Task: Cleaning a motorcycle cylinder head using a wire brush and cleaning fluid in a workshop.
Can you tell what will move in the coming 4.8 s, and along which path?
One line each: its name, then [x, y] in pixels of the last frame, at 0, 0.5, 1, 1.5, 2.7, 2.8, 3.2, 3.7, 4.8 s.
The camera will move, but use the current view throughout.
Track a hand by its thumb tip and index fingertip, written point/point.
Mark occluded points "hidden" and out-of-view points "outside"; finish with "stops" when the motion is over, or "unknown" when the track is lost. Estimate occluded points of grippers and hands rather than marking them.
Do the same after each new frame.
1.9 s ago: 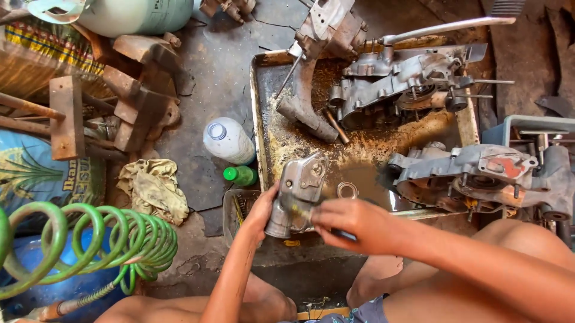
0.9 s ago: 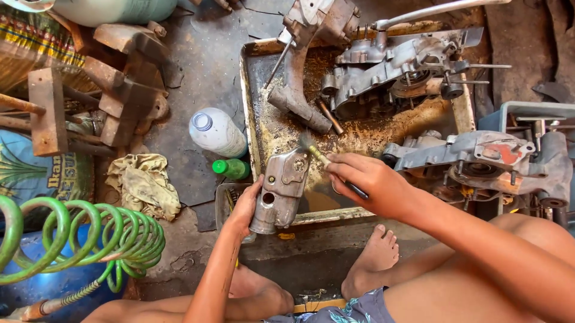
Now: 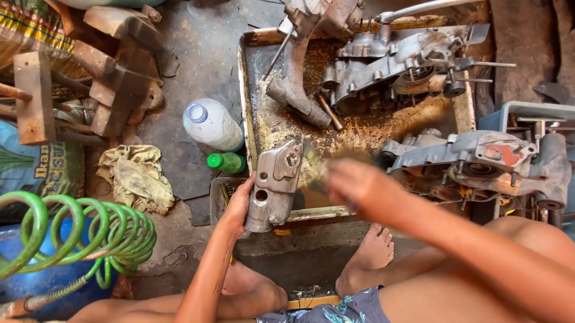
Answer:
black-handled cleaning brush: [328, 175] [312, 193] [308, 234] [304, 224] [298, 231] [309, 207] [308, 212] [322, 184] [318, 193]
left hand: [258, 168]/[266, 180] [254, 171]/[266, 180] [253, 173]/[270, 178] [258, 168]/[271, 178] [260, 168]/[272, 185] [260, 171]/[272, 188] [260, 171]/[270, 191] [261, 169]/[272, 191] [264, 171]/[277, 192]
right hand: [331, 189]/[326, 177] [321, 212]/[312, 202] [317, 253]/[302, 239] [313, 237]/[301, 228] [304, 240]/[293, 234] [310, 216]/[303, 216] [307, 224]/[302, 222] [322, 193]/[314, 188] [319, 197]/[314, 201]

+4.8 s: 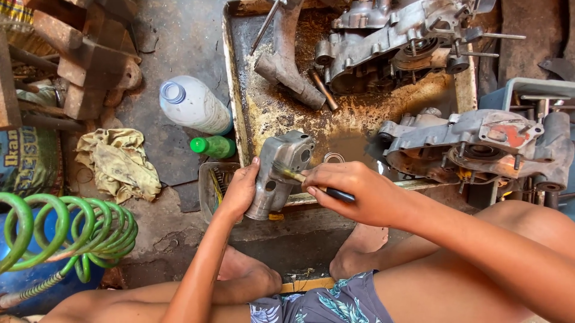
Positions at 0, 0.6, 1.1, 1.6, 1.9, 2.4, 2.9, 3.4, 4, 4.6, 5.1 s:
small silver cylinder head cover: [279, 174] [276, 172] [276, 172] [276, 171] [276, 169] [273, 167] [275, 169] [266, 162] [260, 161] [257, 159] [255, 159]
black-handled cleaning brush: [313, 183] [318, 166] [314, 172] [306, 188] [307, 187] [317, 178] [311, 190] [308, 221] [308, 189] [312, 194] [309, 184]
left hand: [258, 158]/[271, 180] [252, 158]/[265, 178] [254, 157]/[266, 179] [256, 156]/[269, 178] [252, 156]/[265, 177] [247, 155]/[262, 173] [251, 155]/[264, 172] [245, 153]/[259, 161] [244, 152]/[256, 162] [236, 151]/[251, 157] [240, 154]/[250, 161]
right hand: [314, 188]/[308, 191] [316, 169]/[309, 170] [312, 177]/[303, 176] [306, 197]/[301, 198] [304, 196]/[297, 192] [314, 187]/[307, 180] [312, 201]/[305, 198] [309, 226]/[296, 222] [314, 202]/[303, 194] [312, 204]/[302, 196] [310, 193]/[301, 191]

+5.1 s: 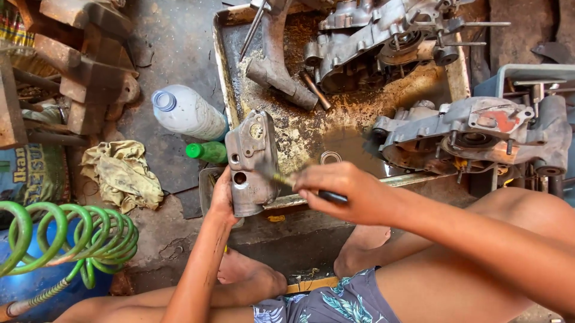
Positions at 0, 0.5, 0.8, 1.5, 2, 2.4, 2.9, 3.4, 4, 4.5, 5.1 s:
small silver cylinder head cover: [252, 163] [265, 171] [263, 169] [260, 161] [255, 159] [253, 162] [250, 159] [259, 160] [252, 168] [266, 176] [269, 179]
black-handled cleaning brush: [302, 184] [302, 203] [324, 138] [292, 187] [316, 189] [300, 188] [305, 200] [315, 189] [299, 201] [303, 173] [308, 153]
left hand: [238, 159]/[248, 165] [249, 166]/[262, 173] [245, 162]/[256, 169] [242, 156]/[253, 165] [240, 158]/[250, 165] [237, 159]/[249, 165] [233, 160]/[246, 163] [233, 161]/[249, 164] [229, 156]/[239, 156] [217, 167]/[265, 160] [230, 171]/[269, 176]
right hand: [303, 193]/[294, 191] [303, 208]/[291, 204] [323, 147]/[314, 140] [301, 200]/[290, 193] [311, 199]/[306, 189] [301, 198]/[293, 191] [306, 208]/[301, 209] [314, 195]/[303, 194] [296, 208]/[289, 206] [306, 177]/[297, 175] [308, 159]/[300, 155]

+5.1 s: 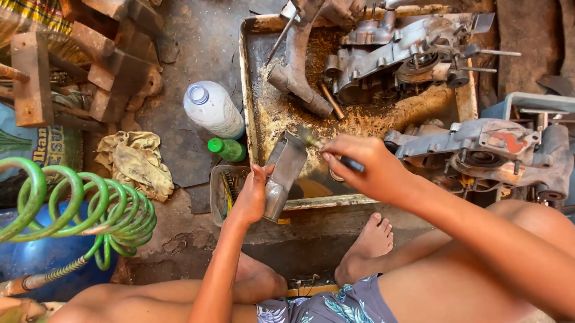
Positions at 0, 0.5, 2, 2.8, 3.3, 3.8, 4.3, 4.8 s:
small silver cylinder head cover: [283, 176] [285, 171] [282, 169] [280, 167] [293, 151] [310, 149] [292, 158] [286, 165]
black-handled cleaning brush: [331, 152] [330, 146] [333, 152] [310, 219] [353, 124] [358, 122] [339, 151] [336, 145]
left hand: [249, 164]/[282, 174] [251, 160]/[278, 164] [251, 152]/[266, 155] [266, 159]/[276, 159] [284, 164]/[290, 166] [292, 168]/[299, 166] [257, 153]/[267, 173] [251, 155]/[262, 181]
right hand: [329, 158]/[322, 153] [328, 154]/[320, 148] [331, 157]/[327, 155] [308, 228]/[300, 225] [348, 125]/[347, 131] [350, 112]/[343, 120] [328, 152]/[321, 153] [331, 138]/[324, 143]

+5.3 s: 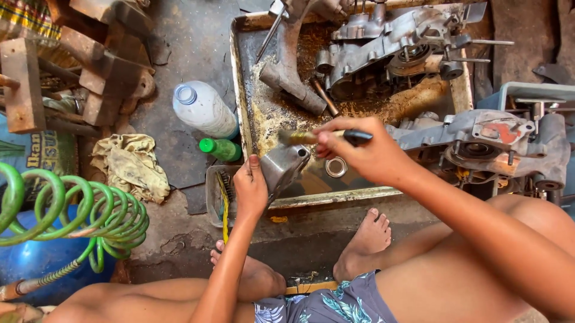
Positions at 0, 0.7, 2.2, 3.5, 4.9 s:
black-handled cleaning brush: [325, 137] [326, 145] [318, 167] [309, 172] [316, 191]
left hand: [250, 155]/[263, 180] [268, 160]/[277, 172] [269, 159]/[269, 172] [264, 160]/[267, 173] [269, 153]/[268, 182]
right hand: [321, 137]/[314, 136] [320, 145]/[314, 150] [310, 173]/[303, 173] [305, 179]/[312, 179] [314, 193]/[311, 198]

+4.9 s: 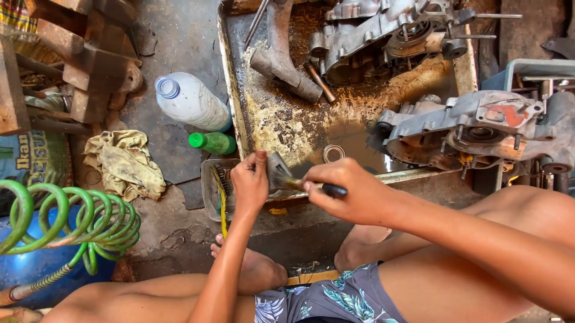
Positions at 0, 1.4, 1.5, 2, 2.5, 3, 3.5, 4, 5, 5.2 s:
small silver cylinder head cover: [275, 172] [275, 170] [274, 168] [273, 169] [274, 169] [273, 168] [268, 154] [272, 157] [278, 157] [278, 158]
black-handled cleaning brush: [311, 186] [314, 167] [312, 174] [315, 171] [315, 170] [317, 176] [312, 172] [318, 176] [315, 175] [310, 178]
left hand: [264, 147]/[264, 176] [265, 146]/[255, 176] [260, 141]/[254, 173] [260, 143]/[255, 174] [262, 144]/[252, 175] [261, 144]/[255, 174] [241, 140]/[251, 164] [249, 138]/[258, 165] [260, 140]/[263, 169] [258, 140]/[263, 168]
right hand: [308, 189]/[306, 193] [307, 171]/[299, 169] [311, 183]/[303, 177] [309, 177]/[302, 175] [310, 177]/[300, 173] [313, 182]/[301, 175] [308, 178]/[301, 171] [316, 182]/[310, 175] [311, 180]/[307, 174] [309, 184]/[308, 183]

